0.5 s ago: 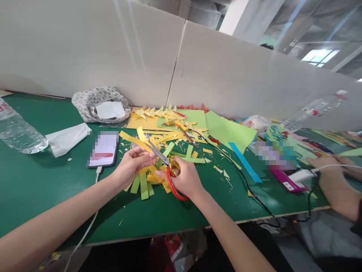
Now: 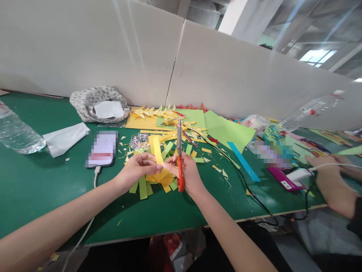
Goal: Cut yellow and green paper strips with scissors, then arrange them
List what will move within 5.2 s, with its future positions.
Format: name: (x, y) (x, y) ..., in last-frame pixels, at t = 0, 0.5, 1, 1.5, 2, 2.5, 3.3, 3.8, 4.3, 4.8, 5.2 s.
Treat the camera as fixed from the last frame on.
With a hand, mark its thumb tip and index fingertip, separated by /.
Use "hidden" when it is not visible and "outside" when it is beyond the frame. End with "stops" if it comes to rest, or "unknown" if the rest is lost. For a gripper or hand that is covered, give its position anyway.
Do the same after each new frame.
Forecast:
red-handled scissors: (179, 157) (175, 161) (167, 164) (168, 164) (170, 161) (177, 158) (166, 164) (166, 164) (167, 164) (177, 158) (173, 161)
yellow paper strip: (157, 150) (150, 146) (142, 140) (142, 141) (144, 141) (154, 150) (146, 144) (145, 144) (147, 144) (154, 152) (153, 155)
left hand: (162, 167)/(157, 163) (156, 158)/(153, 158) (150, 151)/(148, 152) (152, 151)/(149, 154) (152, 152)/(149, 154) (156, 157)/(155, 157) (149, 150)/(147, 151) (149, 150)/(148, 150) (149, 149)/(147, 149) (156, 156)/(155, 157) (152, 153)/(150, 153)
right hand: (164, 164)/(174, 161) (166, 166)/(172, 160) (161, 173)/(171, 166) (160, 172)/(171, 168) (163, 167)/(177, 170) (161, 167)/(171, 163) (159, 174)/(169, 167) (159, 172)/(172, 171) (159, 170)/(173, 172) (162, 165)/(171, 163) (163, 167)/(171, 164)

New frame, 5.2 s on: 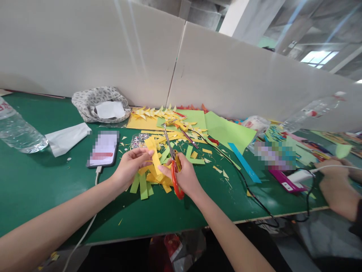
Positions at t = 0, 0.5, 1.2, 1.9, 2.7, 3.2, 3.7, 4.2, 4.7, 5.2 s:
red-handled scissors: (174, 162) (167, 165) (167, 165) (168, 164) (166, 165) (166, 165) (167, 166) (178, 158) (188, 152) (186, 152)
yellow paper strip: (154, 155) (154, 154) (154, 153) (154, 152) (153, 157) (153, 158) (155, 159) (155, 161) (164, 174) (158, 153)
left hand: (153, 153)/(151, 153) (151, 151)/(149, 152) (152, 151)/(150, 152) (152, 151)/(151, 151) (151, 151)/(148, 151) (150, 149)/(148, 150) (154, 154)/(152, 154) (154, 153)/(150, 154) (165, 176)/(157, 167) (150, 149)/(146, 141)
right hand: (164, 168)/(172, 164) (159, 174)/(169, 166) (160, 171)/(172, 171) (160, 170)/(173, 171) (157, 173)/(170, 171) (157, 172)/(171, 173) (157, 173)/(170, 172) (167, 162)/(177, 166) (170, 159)/(179, 157) (168, 162)/(178, 158)

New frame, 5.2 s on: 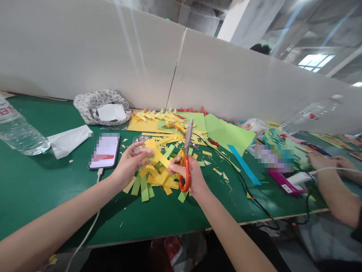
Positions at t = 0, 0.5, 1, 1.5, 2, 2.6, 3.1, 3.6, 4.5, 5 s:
red-handled scissors: (187, 155) (180, 158) (177, 161) (169, 164) stops
yellow paper strip: (159, 155) (158, 153) (155, 149) (141, 140) (142, 141) (142, 141) (144, 142) (146, 142) (147, 145) (150, 147)
left hand: (152, 151)/(147, 143) (162, 166)/(161, 167) (162, 164)/(160, 165) (153, 153)/(152, 155) (154, 155)/(154, 155) (155, 155)/(154, 156) (155, 155)/(156, 156) (155, 153)/(155, 154) (154, 154)/(152, 155) (155, 158)/(155, 159)
right hand: (169, 165)/(178, 160) (165, 168)/(173, 163) (165, 169)/(173, 164) (163, 173)/(172, 166) (163, 175)/(172, 167) (163, 174)/(172, 167) (162, 174)/(174, 174) stops

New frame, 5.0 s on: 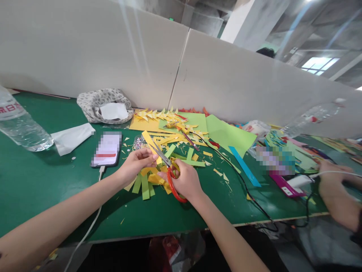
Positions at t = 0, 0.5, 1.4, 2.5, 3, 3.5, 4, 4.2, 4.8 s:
red-handled scissors: (170, 165) (180, 158) (169, 165) (173, 163) (168, 167) stops
yellow paper strip: (152, 146) (156, 152) (153, 147) (153, 148) (148, 145) (148, 146) (148, 146) (150, 146) (155, 151)
left hand: (157, 157)/(157, 158) (162, 162)/(159, 163) (156, 153)/(155, 155) (155, 153)/(154, 154) (152, 150)/(150, 150) (152, 150)/(150, 150) (152, 149)/(150, 150) (152, 150)/(150, 151) (156, 155)/(156, 156)
right hand: (164, 172)/(175, 172) (168, 164)/(177, 167) (162, 174)/(172, 167) (165, 169)/(175, 168) (160, 175)/(172, 170) (161, 174)/(174, 174) (161, 173)/(176, 175) (162, 172)/(175, 173) (161, 174)/(172, 165)

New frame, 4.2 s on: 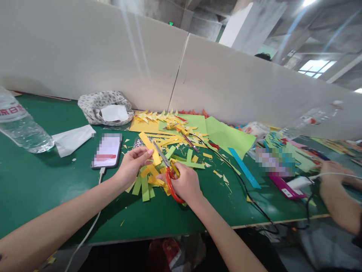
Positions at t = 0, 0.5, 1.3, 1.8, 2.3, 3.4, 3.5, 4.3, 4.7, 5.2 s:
red-handled scissors: (169, 166) (169, 167) (169, 168) (170, 168) (170, 168) (170, 167) (174, 163) (178, 133) (163, 135) (188, 120)
yellow paper strip: (150, 147) (155, 153) (155, 153) (156, 156) (158, 156) (159, 157) (157, 154) hidden hidden hidden
left hand: (152, 152)/(150, 152) (156, 157)/(156, 158) (157, 157)/(156, 157) (159, 161)/(159, 161) (160, 161)/(160, 162) (162, 166)/(161, 166) (161, 163)/(158, 163) (156, 162)/(160, 145) (160, 164)/(162, 159) (163, 161)/(165, 157)
right hand: (162, 173)/(175, 174) (161, 175)/(172, 167) (161, 174)/(174, 178) (161, 175)/(174, 173) (161, 176)/(174, 173) (163, 174)/(175, 176) (168, 169)/(179, 172) (178, 138)/(181, 138) (168, 139)/(169, 136) (174, 123)/(180, 124)

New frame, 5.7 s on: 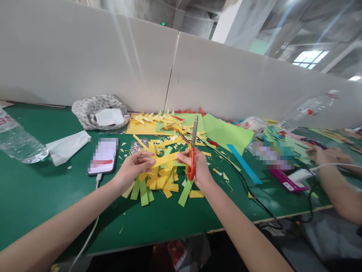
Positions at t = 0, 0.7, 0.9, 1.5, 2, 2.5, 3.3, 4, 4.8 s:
red-handled scissors: (193, 148) (190, 151) (195, 149) (196, 151) (194, 151) (195, 150) (186, 156) (179, 158) (170, 167)
yellow paper strip: (165, 159) (165, 161) (167, 157) (166, 157) (166, 158) (166, 156) (160, 159) (164, 171) (158, 164)
left hand: (155, 160)/(154, 156) (154, 161)/(152, 157) (149, 155)/(148, 149) (156, 165)/(155, 148) (154, 159)/(154, 161) (152, 158)/(152, 160) (147, 152)/(149, 155) (160, 168)/(159, 166) (153, 159)/(152, 161)
right hand: (177, 154)/(185, 153) (176, 158)/(185, 156) (180, 155)/(189, 154) (180, 155)/(188, 155) (178, 156)/(187, 155) (180, 155)/(189, 155) (172, 165)/(181, 161) (164, 170)/(175, 164) (163, 176)/(174, 168)

